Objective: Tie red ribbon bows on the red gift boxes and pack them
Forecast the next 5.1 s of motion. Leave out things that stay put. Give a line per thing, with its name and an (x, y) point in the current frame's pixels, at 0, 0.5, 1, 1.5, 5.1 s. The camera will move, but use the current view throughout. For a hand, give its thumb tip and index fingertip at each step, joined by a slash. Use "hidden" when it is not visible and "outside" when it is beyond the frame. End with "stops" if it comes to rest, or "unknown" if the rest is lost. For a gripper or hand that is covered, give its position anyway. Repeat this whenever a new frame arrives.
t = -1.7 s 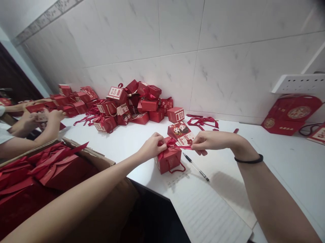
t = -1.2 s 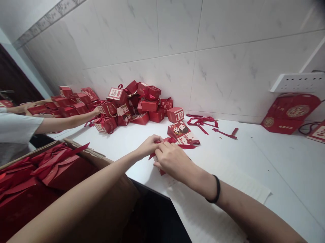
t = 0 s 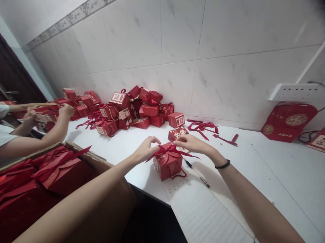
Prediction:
red gift box with ribbon bow and cord handle: (168, 164) (169, 162) (171, 162) (170, 163) outside
left hand: (160, 146)/(161, 145) (162, 145)/(158, 150) (163, 145)/(162, 150) (159, 146)/(159, 146) outside
right hand: (172, 142)/(178, 145) (171, 147)/(177, 150) (173, 148)/(180, 151) (173, 148)/(180, 151) unknown

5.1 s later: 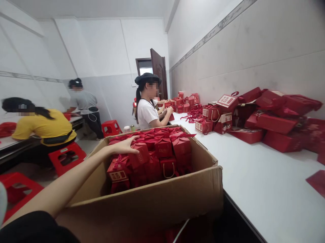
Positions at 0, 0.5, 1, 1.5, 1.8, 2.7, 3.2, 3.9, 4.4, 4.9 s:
red gift box with ribbon bow and cord handle: (138, 155) (150, 149) (161, 150) hidden hidden hidden hidden hidden hidden hidden
left hand: (139, 152)/(141, 136) (150, 150)/(152, 133) (176, 145)/(180, 134) outside outside outside outside outside outside (266, 214)/(285, 203)

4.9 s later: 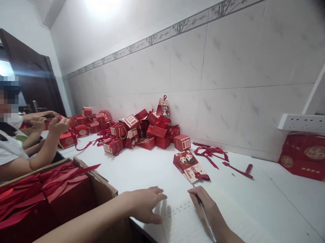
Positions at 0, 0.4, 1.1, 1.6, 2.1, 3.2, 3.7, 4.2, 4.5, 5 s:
black and clear pen: (204, 213) (211, 200) stops
red gift box with ribbon bow and cream label: (182, 142) (182, 142) (179, 144) (175, 139) (171, 135) (171, 169) (174, 180) (174, 183) (170, 175) (179, 180)
left hand: (159, 227)/(168, 198) (157, 228)/(163, 206) outside/(162, 209) (154, 234)/(161, 204) (147, 242)/(161, 200) (158, 162)/(165, 160) (157, 165)/(165, 164) (161, 177)/(161, 165) (152, 174)/(156, 160) (164, 181)/(167, 162)
right hand: (192, 194)/(188, 194) (212, 191)/(194, 182) (182, 149)/(182, 146) unknown

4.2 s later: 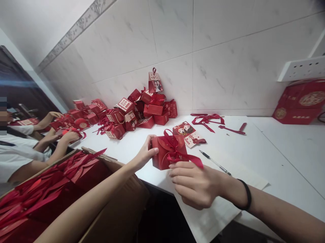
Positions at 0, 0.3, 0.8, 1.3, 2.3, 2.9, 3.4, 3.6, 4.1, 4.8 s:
red gift box with ribbon bow and cream label: (169, 152) (165, 147) (174, 149) (174, 147) (171, 156) (164, 155) (164, 157) (164, 153) (167, 155) (166, 155)
left hand: (159, 149)/(159, 140) (150, 149)/(153, 137) (162, 152)/(163, 137) (170, 159)/(167, 135) (165, 156)/(166, 144) (167, 152)/(165, 148) (167, 151)/(166, 153) stops
right hand: (181, 190)/(183, 200) (187, 148)/(190, 130) (176, 154)/(175, 129) (185, 149)/(176, 128) (179, 147)/(176, 135) (176, 152)/(174, 144) (164, 180)/(168, 182) (157, 172)/(163, 172) (160, 167)/(163, 172) (157, 172)/(163, 176)

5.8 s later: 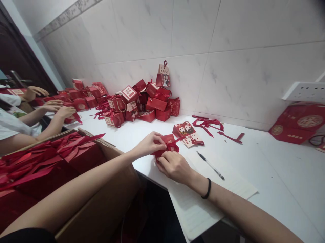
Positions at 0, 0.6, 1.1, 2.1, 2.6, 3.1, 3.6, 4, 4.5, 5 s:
right hand: (158, 158)/(163, 162) (158, 160)/(162, 168) (158, 163)/(161, 171) (156, 162)/(160, 168) (160, 157)/(160, 167) (156, 165)/(157, 175) (156, 162)/(160, 172) (169, 145)/(170, 148) (169, 145)/(172, 145) (171, 143)/(172, 136)

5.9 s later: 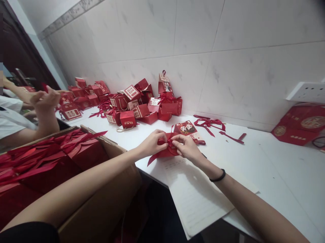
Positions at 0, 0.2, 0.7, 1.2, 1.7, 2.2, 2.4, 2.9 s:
right hand: (172, 142)/(172, 142) (173, 142)/(175, 138) (173, 139)/(175, 139) (179, 138)/(174, 136) (176, 148)/(181, 154) (181, 156)/(189, 159) (184, 157)/(191, 160) (186, 160)/(194, 161)

